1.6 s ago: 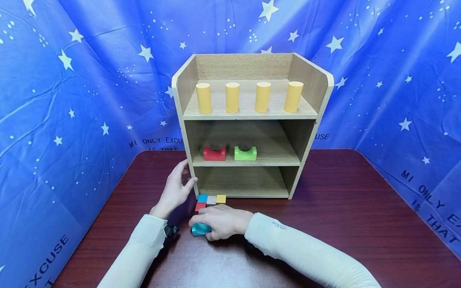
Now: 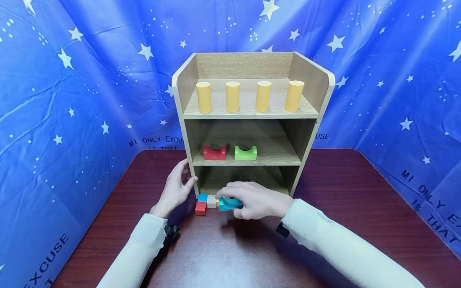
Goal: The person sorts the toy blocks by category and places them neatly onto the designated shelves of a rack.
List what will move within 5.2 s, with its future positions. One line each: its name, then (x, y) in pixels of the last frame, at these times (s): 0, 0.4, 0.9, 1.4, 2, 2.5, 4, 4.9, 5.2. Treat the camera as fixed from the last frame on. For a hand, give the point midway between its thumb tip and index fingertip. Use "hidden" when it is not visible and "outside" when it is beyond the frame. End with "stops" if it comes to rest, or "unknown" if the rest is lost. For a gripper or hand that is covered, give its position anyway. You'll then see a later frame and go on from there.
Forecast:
teal arch block: (230, 204) (244, 194) (259, 179) (271, 163) (273, 154) stops
right hand: (228, 205) (243, 195) (258, 179) (271, 163) (273, 153) (272, 152) (270, 150) (256, 179) (249, 185)

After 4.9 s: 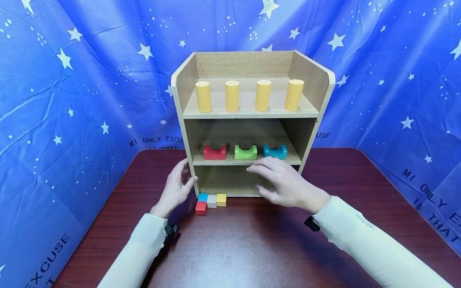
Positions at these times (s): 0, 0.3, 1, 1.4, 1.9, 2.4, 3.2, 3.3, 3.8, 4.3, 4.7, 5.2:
yellow cube: (221, 200) (221, 200) (221, 200) (221, 200) (221, 200) (221, 200) (221, 200) (221, 199) (221, 200) (223, 198) (220, 195) (220, 188)
right hand: (256, 179) (249, 184) (234, 192) (230, 194) (228, 194) (224, 198) (222, 203) (223, 202) (223, 202) (224, 200) (223, 196) (222, 190)

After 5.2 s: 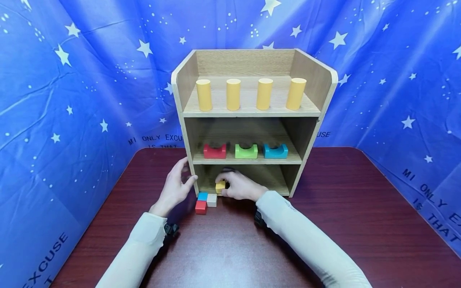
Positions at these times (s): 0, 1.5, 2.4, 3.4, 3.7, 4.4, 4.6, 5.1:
yellow cube: (220, 187) (211, 185) stops
right hand: (222, 189) (212, 185) (216, 179) (216, 192) (215, 196) (213, 200) (213, 200) (217, 202)

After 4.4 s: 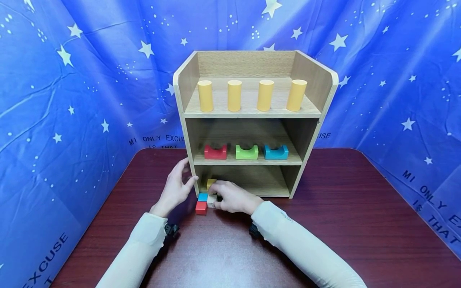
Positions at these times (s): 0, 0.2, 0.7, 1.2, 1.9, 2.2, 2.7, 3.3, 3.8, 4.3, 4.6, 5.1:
white cube: (212, 202) (212, 202) (216, 203) (218, 204) (220, 204) (223, 203) (228, 195) (230, 188) stops
right hand: (213, 201) (213, 201) (217, 202) (219, 204) (222, 205) (224, 203) (231, 195) (231, 186) stops

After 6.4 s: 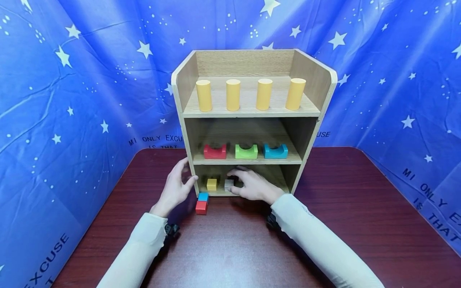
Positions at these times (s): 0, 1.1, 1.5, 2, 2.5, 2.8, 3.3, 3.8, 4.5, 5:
red cube: (201, 207) (201, 207) (201, 207) (201, 207) (201, 207) (201, 208) (202, 209) (204, 210) (208, 212) (210, 213)
right hand: (231, 183) (221, 194) (214, 197) (207, 201) (202, 208) (201, 209) (201, 213) (205, 211) (208, 213) (210, 216)

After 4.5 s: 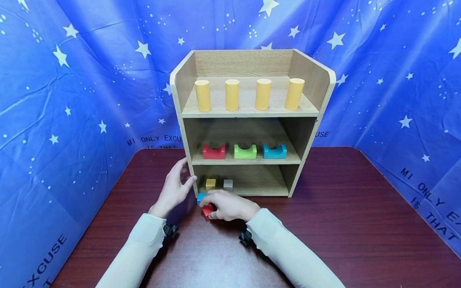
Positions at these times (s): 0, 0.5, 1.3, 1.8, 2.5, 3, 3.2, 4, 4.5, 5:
red cube: (207, 212) (209, 213) (210, 213) (216, 209) (226, 202) (233, 194) (236, 191) (244, 183) stops
right hand: (207, 214) (209, 216) (210, 214) (215, 209) (227, 203) (234, 195) (237, 192) (246, 185) stops

